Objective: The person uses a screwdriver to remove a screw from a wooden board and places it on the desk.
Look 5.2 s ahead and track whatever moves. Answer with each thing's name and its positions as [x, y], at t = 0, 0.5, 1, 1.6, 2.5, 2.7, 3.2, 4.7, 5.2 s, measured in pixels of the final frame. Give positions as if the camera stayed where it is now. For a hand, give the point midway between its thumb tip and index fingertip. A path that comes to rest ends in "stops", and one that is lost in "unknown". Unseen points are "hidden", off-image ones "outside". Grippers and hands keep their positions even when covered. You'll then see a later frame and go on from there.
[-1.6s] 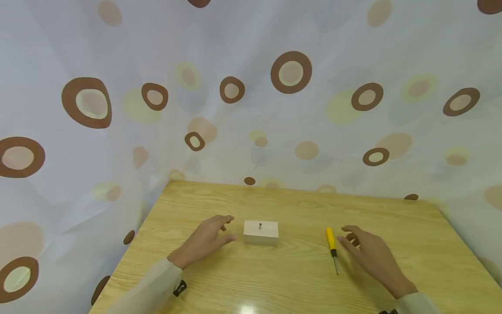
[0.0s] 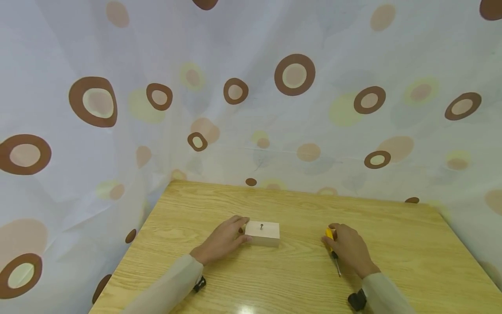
yellow-handled screwdriver: [333, 247] [334, 246] [328, 238] [316, 226] [287, 211] [280, 209] [269, 204] [263, 208] [265, 209]
right hand: [326, 230] [328, 227] [321, 217] [314, 206] [289, 196] [283, 193] [274, 190] [266, 195] [268, 196]

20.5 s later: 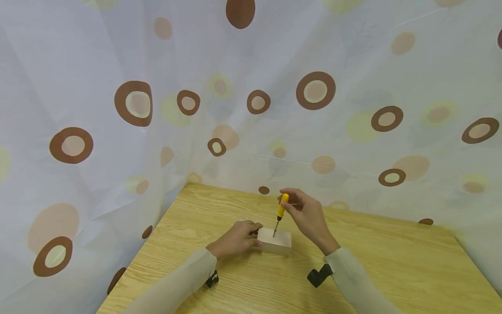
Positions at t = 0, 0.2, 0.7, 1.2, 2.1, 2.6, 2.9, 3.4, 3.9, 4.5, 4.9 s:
yellow-handled screwdriver: [281, 212] [281, 211] [292, 211] [308, 222] [332, 240] [338, 247] [339, 253] [343, 259] [345, 263] [348, 267] [348, 269]
left hand: [269, 232] [269, 232] [269, 232] [269, 232] [269, 232] [269, 231] [268, 231] [270, 225] [274, 224] [282, 226] [282, 228]
right hand: [285, 197] [286, 195] [298, 195] [312, 203] [334, 218] [339, 225] [339, 230] [343, 236] [345, 240] [348, 244] [347, 246]

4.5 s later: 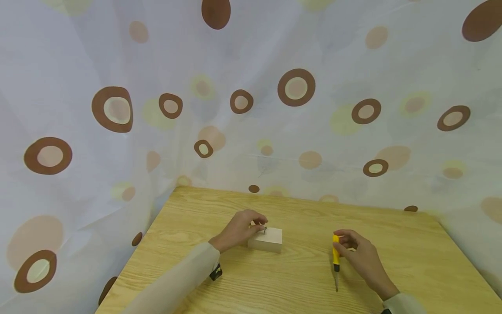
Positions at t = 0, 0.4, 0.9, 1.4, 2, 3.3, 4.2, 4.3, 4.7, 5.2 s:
small dark screw: [265, 231] [264, 231] [265, 231] hidden hidden hidden [248, 232] [247, 232] [237, 235] [231, 238]
left hand: [272, 222] [272, 225] [272, 226] [272, 227] [273, 228] [273, 228] [257, 223] [255, 224] [246, 226] [240, 230]

